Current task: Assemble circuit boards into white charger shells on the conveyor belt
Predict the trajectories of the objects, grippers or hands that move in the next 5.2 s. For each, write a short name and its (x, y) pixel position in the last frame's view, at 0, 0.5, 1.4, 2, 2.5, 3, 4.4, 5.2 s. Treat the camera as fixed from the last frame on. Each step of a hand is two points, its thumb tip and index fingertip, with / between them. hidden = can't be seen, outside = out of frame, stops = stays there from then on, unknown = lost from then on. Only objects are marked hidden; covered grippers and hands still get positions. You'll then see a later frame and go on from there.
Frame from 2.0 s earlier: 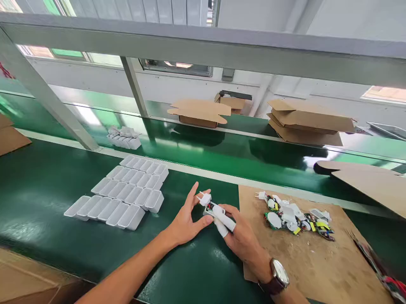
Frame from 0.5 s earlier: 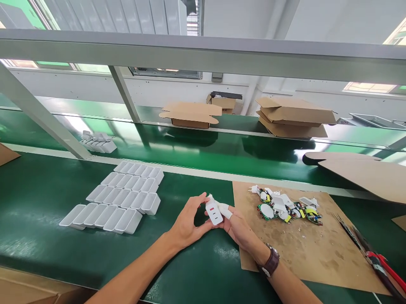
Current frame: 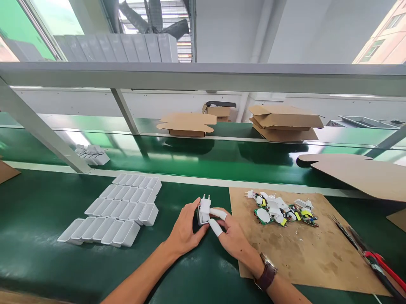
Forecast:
white charger with plug: (204, 213) (211, 190) (218, 190) stops
white charger shell: (148, 214) (148, 214) (163, 212) (189, 211) (191, 213) (190, 211) (187, 203) (197, 213)
circuit board with plug: (307, 214) (307, 214) (307, 214) (313, 210) (317, 207) (214, 223) (214, 219) (210, 216)
left hand: (205, 223)/(200, 199) (215, 197)/(208, 178) (165, 212)/(161, 219) (199, 219)/(194, 208) (198, 218)/(196, 210) (195, 216)/(193, 209) (187, 205)/(184, 195) (195, 218)/(197, 198)
right hand: (212, 219)/(206, 210) (208, 238)/(205, 237) (206, 235)/(203, 234) (309, 215)/(305, 209) (317, 205)/(311, 199) (223, 224)/(219, 210) (222, 225)/(211, 211) (217, 224)/(210, 207)

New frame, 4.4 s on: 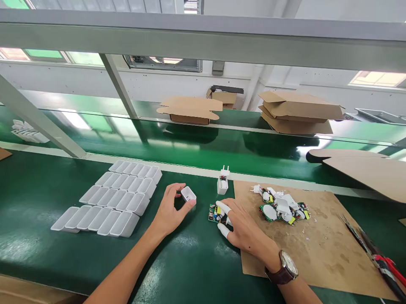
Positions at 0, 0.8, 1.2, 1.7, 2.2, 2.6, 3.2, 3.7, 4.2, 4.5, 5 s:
white charger shell: (188, 195) (200, 207) (201, 208) (201, 209) (202, 210) (201, 209) (205, 214) (206, 212) (207, 216) (211, 215) (202, 212)
circuit board with plug: (216, 214) (215, 213) (215, 214) (213, 214) (213, 214) (212, 212) (213, 217) (205, 206) (205, 210) (208, 209) (201, 208)
left hand: (189, 198)/(185, 187) (197, 212)/(200, 192) (197, 213)/(202, 195) (198, 215)/(202, 195) (199, 215)/(202, 193) (199, 214)/(203, 194) (203, 221)/(206, 196) (200, 210)/(200, 190) (207, 222)/(198, 189) (207, 223)/(198, 190) (202, 215)/(203, 198)
right hand: (225, 221)/(214, 207) (221, 221)/(215, 204) (221, 222)/(217, 205) (221, 222)/(216, 207) (221, 221)/(217, 205) (220, 221)/(216, 205) (215, 224)/(211, 207) (212, 222)/(201, 211) (216, 220)/(205, 212) (217, 222)/(207, 215) (212, 222)/(206, 211)

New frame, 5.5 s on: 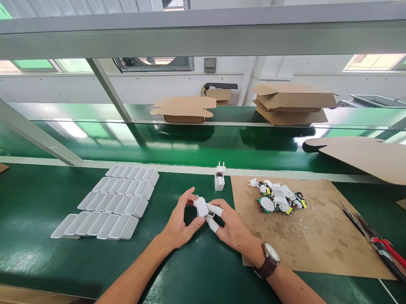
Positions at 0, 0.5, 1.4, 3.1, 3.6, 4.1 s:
white charger shell: (204, 209) (209, 212) (211, 180) stops
circuit board with plug: (201, 205) (208, 210) (212, 173) stops
white charger shell: (129, 228) (129, 228) (129, 228) (129, 228) (129, 229) (191, 197)
left hand: (202, 218)/(194, 189) (206, 219)/(200, 197) (209, 184)/(207, 170) unknown
right hand: (210, 216)/(203, 207) (212, 206)/(202, 206) (205, 224)/(200, 218) (205, 226)/(198, 218) (207, 225)/(199, 222) (230, 209)/(223, 200)

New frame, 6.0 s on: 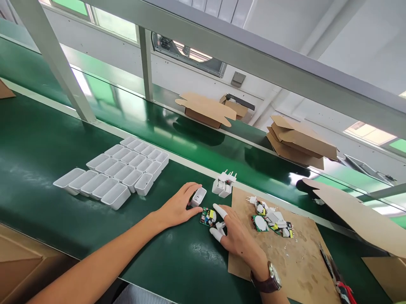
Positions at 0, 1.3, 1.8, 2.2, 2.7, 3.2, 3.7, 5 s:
white charger shell: (199, 197) (203, 203) (204, 205) (204, 205) (208, 209) (205, 205) (205, 209) (195, 207)
circuit board with plug: (209, 218) (216, 209) (218, 209) (218, 209) (217, 213) (205, 199) (204, 203) (201, 203)
left hand: (199, 207)/(203, 187) (201, 207)/(211, 193) (201, 209)/(212, 194) (202, 209)/(213, 195) (203, 218)/(213, 197) (202, 209)/(204, 183) (207, 217)/(203, 181) (203, 210)/(204, 186)
right hand: (214, 227)/(212, 204) (223, 223)/(227, 203) (224, 221)/(228, 201) (222, 220)/(226, 201) (220, 221)/(224, 202) (208, 216)/(202, 204) stops

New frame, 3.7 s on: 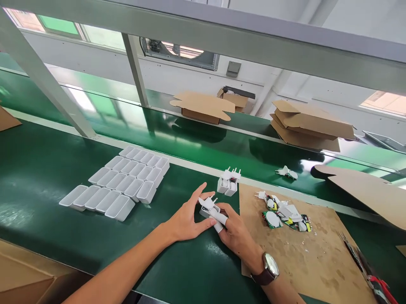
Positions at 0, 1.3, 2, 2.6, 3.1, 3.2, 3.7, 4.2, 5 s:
white charger shell: (210, 211) (200, 210) (216, 213) (202, 186) (216, 182) stops
circuit board with plug: (208, 205) (206, 206) (214, 209) (202, 181) (218, 177) stops
circuit board with plug: (287, 172) (287, 172) (287, 172) (287, 172) (287, 172) (287, 172) (287, 172) (287, 172) (295, 206)
left hand: (213, 220)/(205, 183) (208, 213)/(207, 188) (217, 226)/(213, 194) (203, 194)/(196, 173) (210, 176)/(211, 163) (214, 165)/(214, 157) (242, 148)/(235, 155) (232, 146)/(226, 152) (203, 157)/(201, 155)
right hand: (217, 220)/(207, 210) (215, 220)/(209, 207) (221, 207)/(209, 207) (215, 221)/(208, 211) (209, 230)/(206, 226) (209, 232)/(206, 229) (198, 231)/(203, 226) (203, 232)/(205, 228) (216, 222)/(208, 216)

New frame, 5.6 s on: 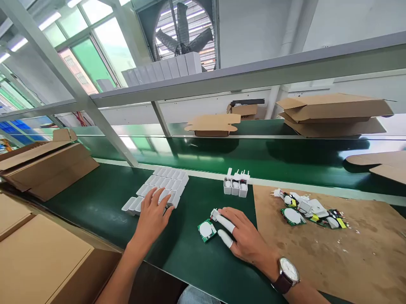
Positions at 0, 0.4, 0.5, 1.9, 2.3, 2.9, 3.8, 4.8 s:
white charger shell: (163, 209) (202, 206) (204, 206) (218, 212) (219, 212) (220, 214) (220, 214) (225, 211)
circuit board with plug: (207, 229) (215, 229) (224, 228) (237, 205) (231, 215) (230, 216) (229, 215) (225, 208)
left hand: (171, 203)/(173, 199) (197, 210)/(200, 213) (205, 212)/(206, 214) (224, 224)/(223, 201) (225, 214)/(223, 199) (222, 213)/(224, 200) (224, 215)/(225, 200) (226, 215)/(225, 196)
right hand: (223, 230)/(214, 215) (214, 233)/(212, 231) (223, 223)/(217, 218) (243, 210)/(239, 193) (239, 221)/(230, 205) (238, 222)/(229, 205) (236, 220)/(228, 200) (235, 218)/(227, 204)

